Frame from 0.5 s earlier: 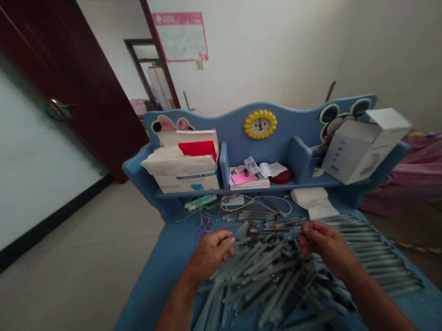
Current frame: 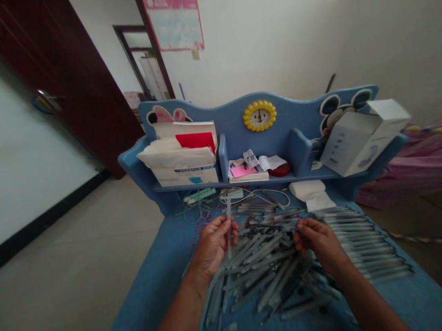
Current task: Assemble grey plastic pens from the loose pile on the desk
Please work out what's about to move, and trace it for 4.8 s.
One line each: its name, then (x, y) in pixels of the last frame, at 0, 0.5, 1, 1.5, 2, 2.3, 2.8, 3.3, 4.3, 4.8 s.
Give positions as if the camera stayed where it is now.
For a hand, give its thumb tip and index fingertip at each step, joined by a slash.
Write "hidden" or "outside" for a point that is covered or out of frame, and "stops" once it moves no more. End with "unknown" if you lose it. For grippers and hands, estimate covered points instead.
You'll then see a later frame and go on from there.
translucent grey pen barrel: (229, 226) (201, 226) (201, 224) (213, 222) (218, 230) (218, 236) (194, 220) hidden hidden hidden
thin dark pen refill: (280, 226) (228, 223) (222, 230) stops
left hand: (233, 222)/(233, 222) (203, 216)/(202, 217) (198, 217)/(197, 217) (212, 219)/(211, 218) (214, 219)/(217, 221) (217, 219)/(218, 222) (199, 217)/(198, 221) (199, 228)/(200, 229) (195, 220)/(197, 224) (203, 219)/(205, 221)
right hand: (296, 225)/(298, 230) (244, 214)/(245, 217) (243, 217)/(247, 223) (222, 242)/(228, 254) (232, 252)/(233, 263) (227, 255)/(227, 274) (241, 253)/(243, 258) (215, 223)/(218, 216) (263, 205)/(264, 204) (260, 207)/(262, 206)

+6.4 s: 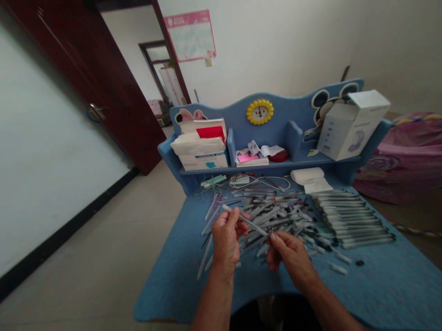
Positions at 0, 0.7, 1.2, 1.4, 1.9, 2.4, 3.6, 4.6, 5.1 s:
grey plastic pen: (246, 221) (246, 222) (246, 220) (246, 219) (243, 218) (239, 218) (221, 216) hidden hidden
left hand: (239, 208)/(241, 214) (238, 210)/(241, 215) (240, 209)/(243, 214) (241, 208)/(243, 213) (235, 208)/(236, 212) (229, 209)/(231, 212) (223, 202)/(222, 208) (221, 206)/(220, 210) (219, 205)/(218, 209)
right hand: (271, 233)/(269, 246) (269, 231)/(267, 242) (267, 231)/(269, 238) (268, 229)/(269, 241) (271, 235)/(274, 232) (271, 233)/(273, 240) (241, 216)/(239, 220) unknown

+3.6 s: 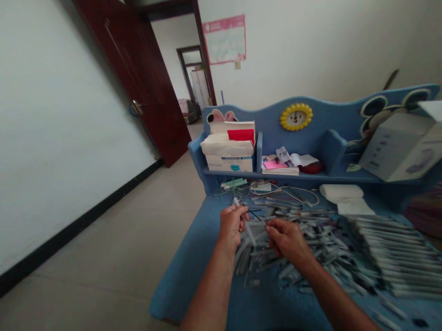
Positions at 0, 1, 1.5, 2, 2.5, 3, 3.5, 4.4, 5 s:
grey plastic pen: hidden hidden hidden hidden (268, 216) (277, 222) (282, 226) (283, 234) (277, 232)
left hand: (247, 207)/(246, 213) (242, 209)/(240, 214) (240, 208)/(238, 212) (238, 207)/(237, 212) (273, 212)/(275, 218) (278, 214)/(279, 219) (282, 220)/(283, 223) (283, 226)/(281, 227) (275, 223)/(276, 227)

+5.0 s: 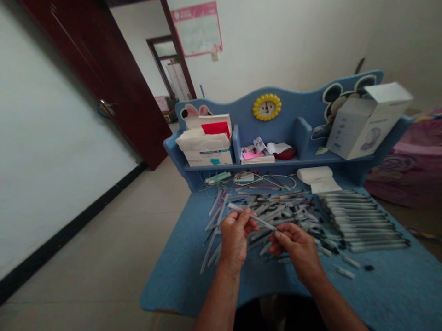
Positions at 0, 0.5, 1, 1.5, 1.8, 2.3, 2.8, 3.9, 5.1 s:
grey plastic pen: (252, 217) (248, 217) (248, 218) (243, 230) (242, 235) (246, 241) (245, 238) (227, 228) hidden
left hand: (250, 209)/(251, 212) (246, 207)/(247, 212) (246, 207)/(245, 214) (241, 218)/(239, 226) (239, 223)/(238, 231) (240, 228)/(240, 236) (241, 226)/(242, 233) (231, 216)/(230, 228) unknown
right hand: (274, 232)/(277, 230) (269, 230)/(269, 237) (268, 235)/(269, 235) (264, 248)/(263, 254) (264, 257)/(264, 261) (269, 261)/(271, 265) (267, 256)/(270, 251) (293, 209)/(292, 208) (281, 245)/(292, 259)

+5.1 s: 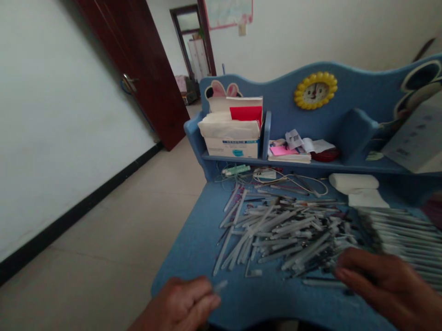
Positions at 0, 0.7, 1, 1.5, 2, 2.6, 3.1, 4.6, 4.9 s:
grey plastic pen: hidden (251, 202) (242, 199) hidden hidden hidden hidden hidden hidden
right hand: (325, 274)/(339, 295) (279, 193)/(278, 195) (283, 193)/(282, 198) (274, 200)/(267, 189) (293, 262)/(302, 275) (253, 200)/(254, 200) (265, 199)/(267, 200) unknown

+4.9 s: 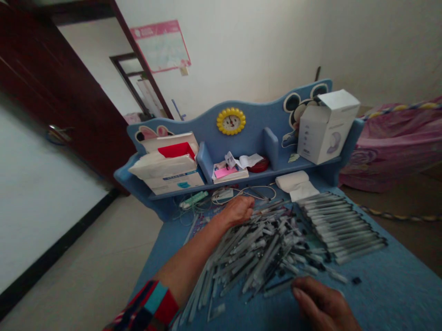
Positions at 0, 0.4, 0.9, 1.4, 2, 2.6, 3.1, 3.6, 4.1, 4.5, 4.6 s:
grey plastic pen: hidden (264, 262) (256, 295) (256, 299) (257, 298) (256, 297) (246, 310) (248, 305) (203, 279) (217, 260) (220, 257)
left hand: (250, 213)/(253, 214) (255, 275)/(258, 273) (245, 309)/(253, 314) (244, 320)/(250, 326) (242, 315)/(245, 330) (244, 312)/(247, 325) (238, 322)/outside (240, 314)/(244, 315) (202, 288)/(202, 291) (217, 274)/(217, 271) (221, 270)/(220, 268)
right hand: (294, 290)/(290, 300) (277, 246)/(288, 265) (268, 277)/(282, 293) (267, 285)/(276, 298) (268, 281)/(278, 298) (268, 273)/(282, 296) (276, 291)/(279, 287) (269, 290)/(269, 293) (278, 231)/(279, 233) (277, 222)/(279, 230) (278, 220)/(282, 229)

